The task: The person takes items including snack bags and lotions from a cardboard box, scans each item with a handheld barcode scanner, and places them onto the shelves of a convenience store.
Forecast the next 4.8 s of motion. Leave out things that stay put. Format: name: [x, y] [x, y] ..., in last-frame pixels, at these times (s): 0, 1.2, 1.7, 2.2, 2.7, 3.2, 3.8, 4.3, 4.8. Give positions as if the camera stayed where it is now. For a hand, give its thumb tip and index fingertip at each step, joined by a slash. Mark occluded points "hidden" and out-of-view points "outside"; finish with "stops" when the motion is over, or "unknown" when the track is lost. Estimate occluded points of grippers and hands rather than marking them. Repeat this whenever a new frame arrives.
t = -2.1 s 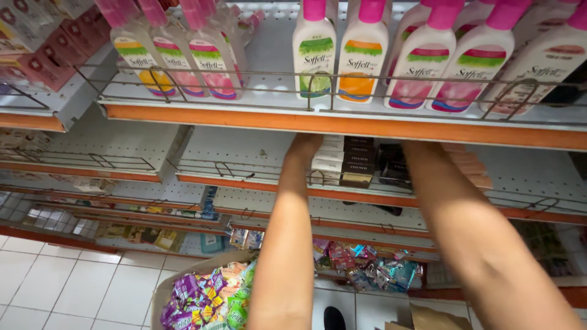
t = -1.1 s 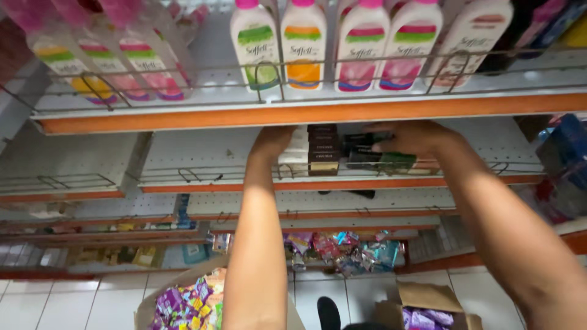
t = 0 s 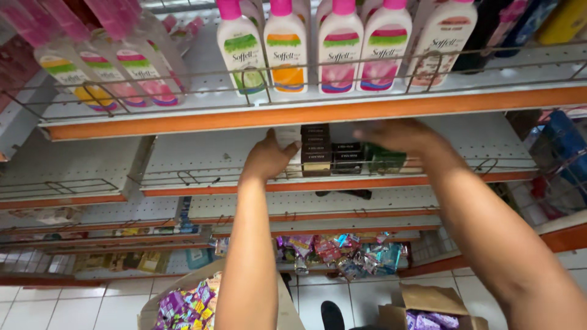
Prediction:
small green boxes: [386, 158] [391, 148] [390, 147] [354, 154] hidden hidden hidden hidden hidden
row of peach boxes: [414, 163] [409, 149] [408, 149] [378, 147] hidden hidden hidden hidden hidden
left hand: [300, 144]/[270, 129] [389, 155]/[382, 140] [391, 165]/[385, 134] outside outside outside outside outside outside
right hand: [361, 139]/[358, 118] [401, 124]/[403, 119] [396, 124]/[402, 121] [338, 241]/[337, 240] outside outside/[237, 319] outside outside outside/[248, 328]

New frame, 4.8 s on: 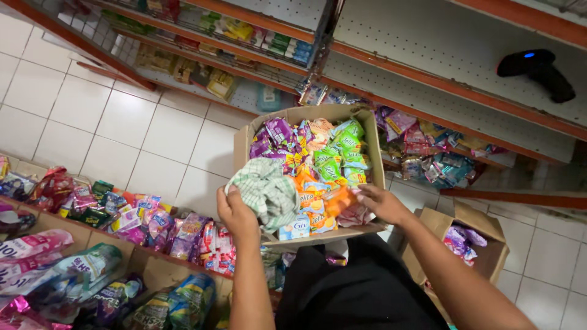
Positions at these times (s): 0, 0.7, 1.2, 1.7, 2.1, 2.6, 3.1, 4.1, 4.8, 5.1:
green checked cloth: [264, 191] [244, 188] [246, 191] [246, 191] [248, 188] [246, 189] [262, 183] [282, 203] [302, 226] [345, 218]
light blue Giv soap box: [294, 228] [294, 228] [294, 228] [294, 228] [295, 224] [305, 218] [351, 198] [315, 226] [327, 195] [335, 191]
orange packet: [339, 200] [334, 197] [327, 189] [299, 182] [307, 187] stops
left hand: [230, 189]/[238, 185] [204, 206]/[210, 202] [205, 207]/[211, 204] [201, 211]/[205, 208] [205, 207]/[209, 203] [206, 205]/[214, 201] [219, 186]/[233, 182] [308, 207]/[289, 188] [312, 207]/[301, 196] [351, 203]/[338, 184]
right hand: [363, 198]/[362, 186] [339, 212]/[331, 185] [332, 196]/[339, 176] [314, 195]/[312, 183] [307, 235]/[298, 214] [314, 228]/[312, 207] [355, 203]/[358, 197] [317, 216]/[311, 211] [347, 204]/[338, 188] [362, 229]/[355, 199]

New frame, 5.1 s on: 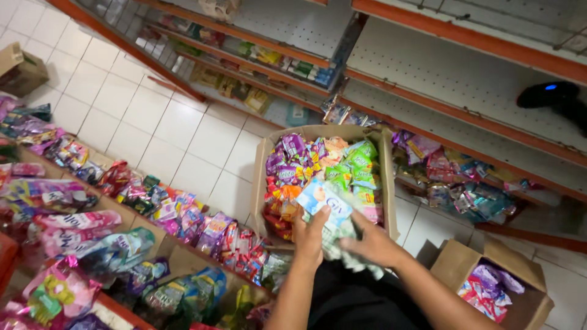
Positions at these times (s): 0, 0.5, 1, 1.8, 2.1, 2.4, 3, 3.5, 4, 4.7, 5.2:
green checked cloth: [347, 240] [359, 232] [334, 245] [321, 242] stops
light blue Giv soap box: [324, 203] [303, 196] [272, 242] [305, 219] [324, 222] [323, 211] [293, 155] [255, 137] [254, 138] [261, 141] [258, 125]
black barcode scanner: [557, 100] [557, 100] [557, 100] [538, 110] [532, 105] [509, 128] [344, 200] [298, 181] [294, 184] [284, 199] [302, 182]
left hand: [330, 209]/[322, 193] [308, 201]/[301, 190] [264, 243]/[269, 232] [298, 218]/[303, 196] [312, 219]/[328, 204] [314, 202]/[326, 188] [289, 167]/[278, 139] [244, 147]/[238, 126] [242, 145]/[239, 127] [235, 148]/[245, 124] [241, 115]/[248, 108]
right hand: [340, 236]/[338, 209] [381, 233]/[380, 233] [351, 264]/[340, 243] [550, 118]/[577, 104] [540, 116]/[563, 113] [507, 154]/[530, 144] [330, 223]/[334, 216] [276, 197]/[281, 198] [272, 201]/[277, 201] [265, 215]/[269, 210] [282, 200]/[294, 198]

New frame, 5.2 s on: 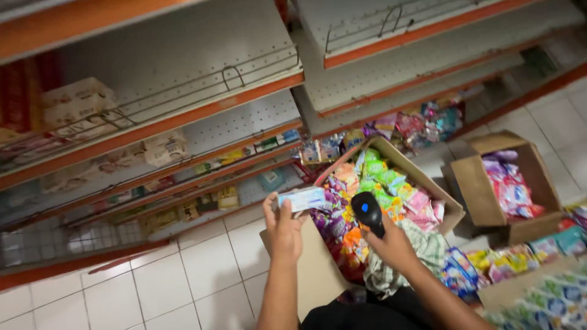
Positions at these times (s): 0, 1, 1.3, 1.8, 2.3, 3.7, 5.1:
light blue Giv soap box: [302, 199] [192, 233] [123, 256] [75, 284] [81, 254] hidden hidden
black barcode scanner: [368, 212] [241, 132] [230, 117] [227, 125] [224, 135] stops
large cardboard box of colorful packets: [376, 211] [376, 211] [376, 211] [376, 211] [376, 211] hidden [369, 237]
left hand: [287, 204]/[278, 194] [172, 232]/[171, 224] [100, 253]/[105, 245] [41, 292]/[64, 278] [46, 262]/[71, 254] [32, 281]/[48, 274] [329, 273]/[331, 254]
right hand: [366, 240]/[369, 230] [245, 156]/[252, 145] [227, 124]/[235, 117] [226, 95]/[233, 93] [133, 221]/[130, 207] [79, 151]/[87, 144] [378, 313]/[389, 314]

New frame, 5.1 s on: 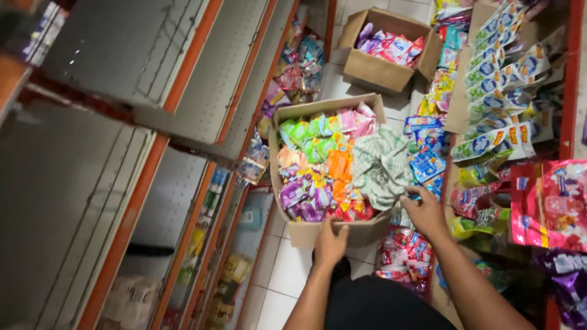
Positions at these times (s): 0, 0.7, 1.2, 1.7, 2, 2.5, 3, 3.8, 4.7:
green checked cloth: [382, 167] [395, 146] [385, 87] [387, 171] [386, 198] [382, 146] [335, 88] [364, 117] [396, 62]
large cardboard box of colorful packets: [332, 167] [336, 159] [321, 165] [321, 174] [323, 176] [329, 168] [325, 173] [329, 164] [330, 168]
left hand: [345, 224]/[329, 212] [327, 215]/[326, 218] [377, 224]/[356, 221] [377, 237]/[367, 234] [346, 240]/[342, 240] [341, 237]/[328, 233] [353, 234]/[335, 248] [346, 226]/[334, 233] [355, 165]/[332, 177]
right hand: [402, 200]/[407, 190] [409, 128]/[408, 129] [402, 67]/[394, 64] [387, 182]/[383, 185] [400, 202]/[399, 197] [380, 127]/[388, 127] [339, 81]/[333, 77] [370, 117]/[373, 106] [389, 56]/[403, 52]

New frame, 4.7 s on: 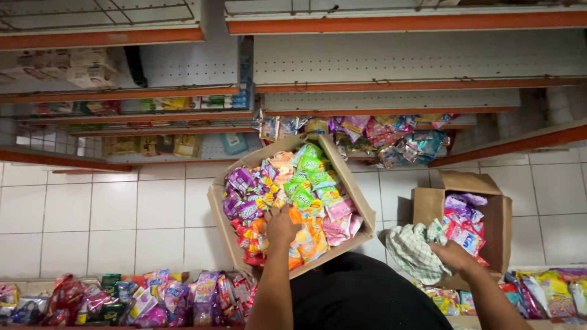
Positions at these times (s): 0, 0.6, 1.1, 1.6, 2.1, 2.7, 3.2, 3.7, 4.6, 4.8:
green checked cloth: [415, 250] [367, 193] [337, 216] [330, 210] [279, 195] [272, 190] [262, 215] [294, 178] [263, 207] [263, 207]
orange packet: [297, 223] [263, 230] [262, 233] [262, 237] [253, 234] [258, 232] [228, 240] [193, 249] [142, 263] [124, 265]
left hand: [301, 228]/[285, 208] [265, 237]/[254, 229] [278, 255]/[273, 240] [266, 248]/[260, 235] [261, 245]/[258, 219] [255, 216]/[259, 197] [227, 208]/[251, 195] [176, 225]/[213, 212] [175, 263]/[159, 246] [155, 261]/[142, 244]
right hand: [427, 242]/[437, 256] [374, 188]/[372, 184] [351, 217]/[364, 215] [335, 201]/[339, 198] [281, 186]/[279, 190] [270, 196]/[263, 195] [273, 234]/[267, 223] [300, 191]/[305, 190] [181, 95]/[182, 93] [155, 75]/[162, 63]

